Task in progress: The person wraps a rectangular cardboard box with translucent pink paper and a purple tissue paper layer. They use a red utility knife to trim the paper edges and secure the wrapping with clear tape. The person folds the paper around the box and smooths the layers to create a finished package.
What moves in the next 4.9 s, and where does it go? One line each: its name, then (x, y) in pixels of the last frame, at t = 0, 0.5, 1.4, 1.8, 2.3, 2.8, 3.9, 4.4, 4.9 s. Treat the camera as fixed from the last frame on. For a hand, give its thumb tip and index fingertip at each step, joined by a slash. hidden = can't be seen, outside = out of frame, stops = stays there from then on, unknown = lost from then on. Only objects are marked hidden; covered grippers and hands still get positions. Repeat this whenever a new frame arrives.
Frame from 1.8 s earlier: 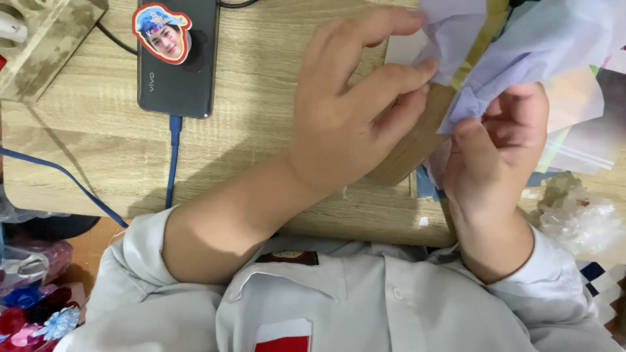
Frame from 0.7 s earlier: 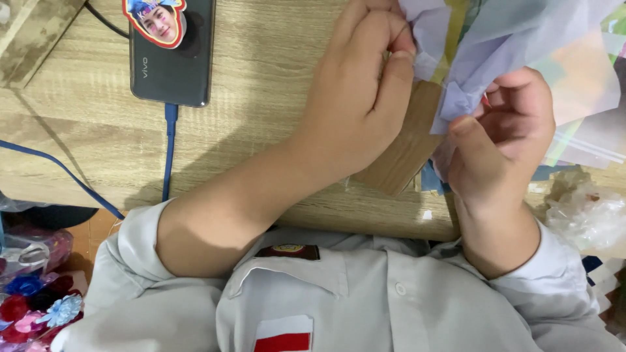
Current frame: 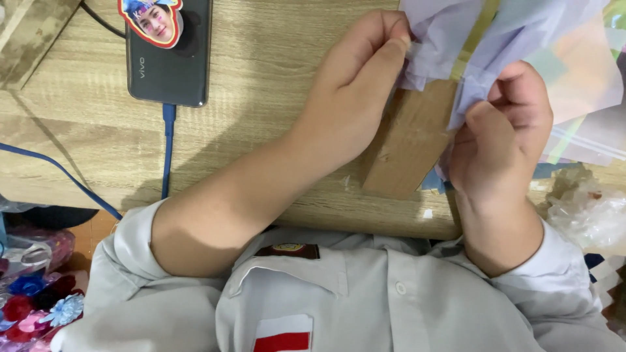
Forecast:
flower bouquet with cardboard handle: (448, 59) (461, 52) (496, 34) (497, 36) (453, 47) (472, 60) (491, 72) (467, 70) outside
lilac paper sheet with gold edge: (442, 29) (472, 27) (573, 31) (578, 36) (538, 28) (553, 37) (594, 34) (570, 42) outside
strip of clear tape: (445, 64) (417, 39) (430, 53) (441, 49) (455, 94) (481, 137) hidden hidden hidden
left hand: (401, 38)/(397, 61) (390, 23)/(395, 33) (411, 33)/(414, 51) (410, 29)/(410, 46) (434, 75)/(436, 83) (456, 105)/(460, 114) (451, 183)/(467, 136) (411, 190)/(425, 126) (564, 348)/outside
right hand: (474, 106)/(475, 86) (486, 92)/(467, 90) (506, 91)/(448, 63) (508, 92)/(444, 69) (450, 101)/(431, 94) (490, 143)/(500, 116) outside (565, 258)/(598, 245) outside

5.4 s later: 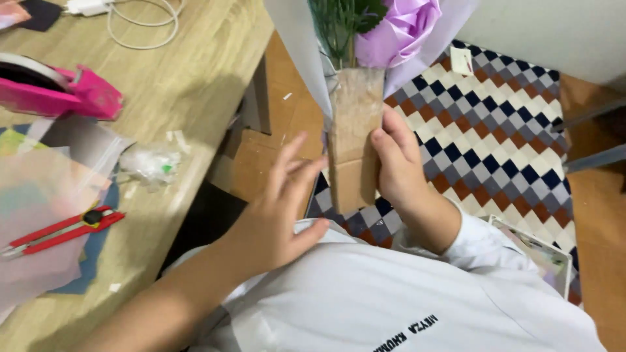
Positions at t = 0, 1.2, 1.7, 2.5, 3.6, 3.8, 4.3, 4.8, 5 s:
flower bouquet with cardboard handle: (358, 73) (307, 115) (305, 123) (34, 243) outside outside outside outside outside
lilac paper sheet with gold edge: (435, 39) hidden (208, 50) outside outside outside outside outside outside
left hand: (324, 220)/(323, 163) (305, 219)/(287, 155) (297, 226)/(289, 164) (25, 289)/(22, 283) outside outside outside outside outside
right hand: (372, 130)/(357, 104) (318, 184)/(310, 133) (322, 163)/(300, 131) (116, 266)/(107, 258) (4, 319)/outside (4, 321)/outside outside outside outside

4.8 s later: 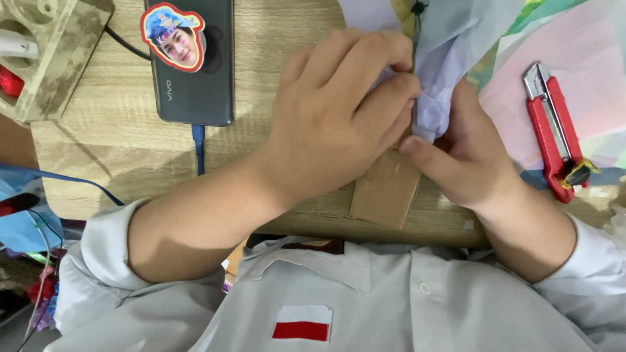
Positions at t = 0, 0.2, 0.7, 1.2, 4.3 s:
flower bouquet with cardboard handle: (423, 70) (418, 75) (420, 71) (449, 55) (422, 78)
lilac paper sheet with gold edge: (377, 18) (365, 24) (365, 23) (418, 15) (389, 26)
left hand: (384, 75)/(395, 94) (384, 73)/(393, 87) (386, 71)/(389, 89) (413, 88)/(376, 34) (412, 122)/(407, 64)
right hand: (408, 143)/(413, 94) (400, 141)/(412, 99) (399, 134)/(407, 84) (442, 126)/(451, 60) unknown

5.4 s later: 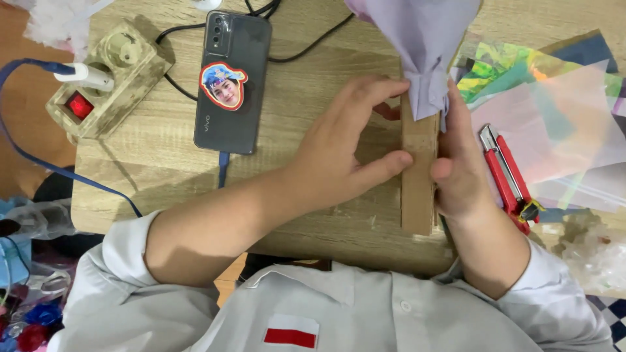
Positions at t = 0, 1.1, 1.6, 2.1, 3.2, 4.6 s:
flower bouquet with cardboard handle: (426, 64) (435, 76) (425, 85) (415, 93) (414, 116) (424, 60)
lilac paper sheet with gold edge: (423, 34) (523, 72) (455, 86) hidden hidden (504, 63)
strip of clear tape: hidden hidden hidden (436, 131) (418, 137) (462, 108)
left hand: (410, 156)/(409, 88) (396, 136)/(383, 129) (396, 133)/(388, 75) (385, 122)/(388, 77) (387, 135)/(398, 100) (363, 82)/(381, 68)
right hand: (445, 167)/(433, 77) (453, 166)/(378, 135) (434, 118)/(397, 104) (443, 141)/(456, 128) (435, 134)/(434, 137) (484, 123)/(495, 127)

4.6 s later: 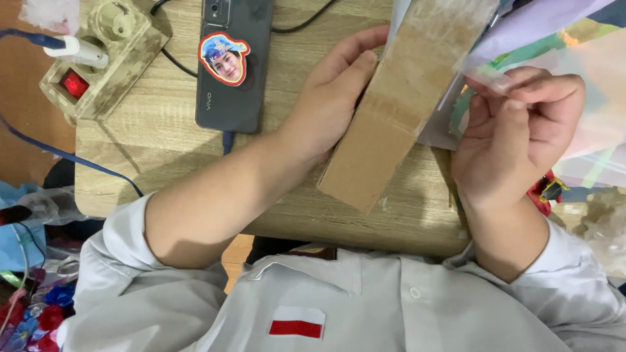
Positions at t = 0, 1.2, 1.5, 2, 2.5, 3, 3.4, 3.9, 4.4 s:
flower bouquet with cardboard handle: (445, 24) (386, 30) (387, 43) (379, 35) (371, 29) (365, 31) (369, 21) (303, 12) (368, 19)
lilac paper sheet with gold edge: (538, 24) (457, 37) (459, 44) (462, 46) (490, 36) (491, 26) (495, 12) (512, 30) (517, 23)
strip of clear tape: (487, 78) (482, 73) (486, 72) (485, 72) (489, 62) (469, 69) (475, 64) (530, 69) (529, 68)
left hand: (377, 52)/(395, 36) (347, 40)/(384, 42) (355, 54)/(395, 50) (347, 74)/(391, 75) (330, 35)/(386, 35) (338, 48)/(389, 56) (337, 34)/(365, 15) (297, 1)/outside (352, 36)/(346, 15)
right hand: (512, 94)/(524, 98) (510, 84)/(559, 80) (515, 85)/(567, 78) (528, 80)/(569, 79) (558, 73)/(589, 83) (547, 73)/(587, 77) (558, 71)/(594, 70) (557, 69)/(594, 68) (557, 64)/(591, 63)

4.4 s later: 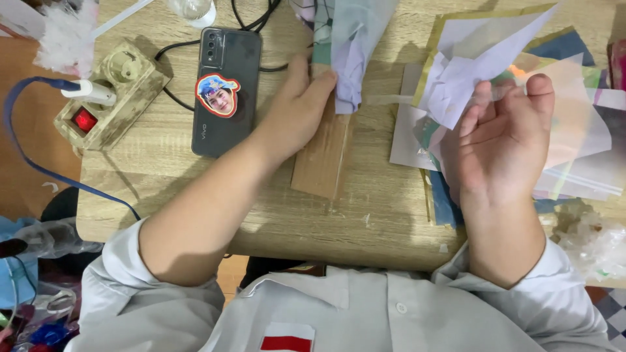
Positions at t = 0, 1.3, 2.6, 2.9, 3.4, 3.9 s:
flower bouquet with cardboard handle: (340, 59) (396, 80) stops
lilac paper sheet with gold edge: (469, 59) (421, 94) (353, 105) (350, 81) (328, 88) hidden
strip of clear tape: (484, 95) (419, 152) (462, 119) (460, 113) (461, 112) (611, 173)
left hand: (329, 72)/(325, 56) (381, 132)/(382, 111) (352, 123)/(350, 147) (322, 129)/(336, 151) (297, 136)/(299, 156) unknown
right hand: (507, 91)/(533, 89) (450, 127)/(457, 113) (485, 103)/(506, 103) (488, 103)/(510, 105) (506, 110)/(532, 109) outside

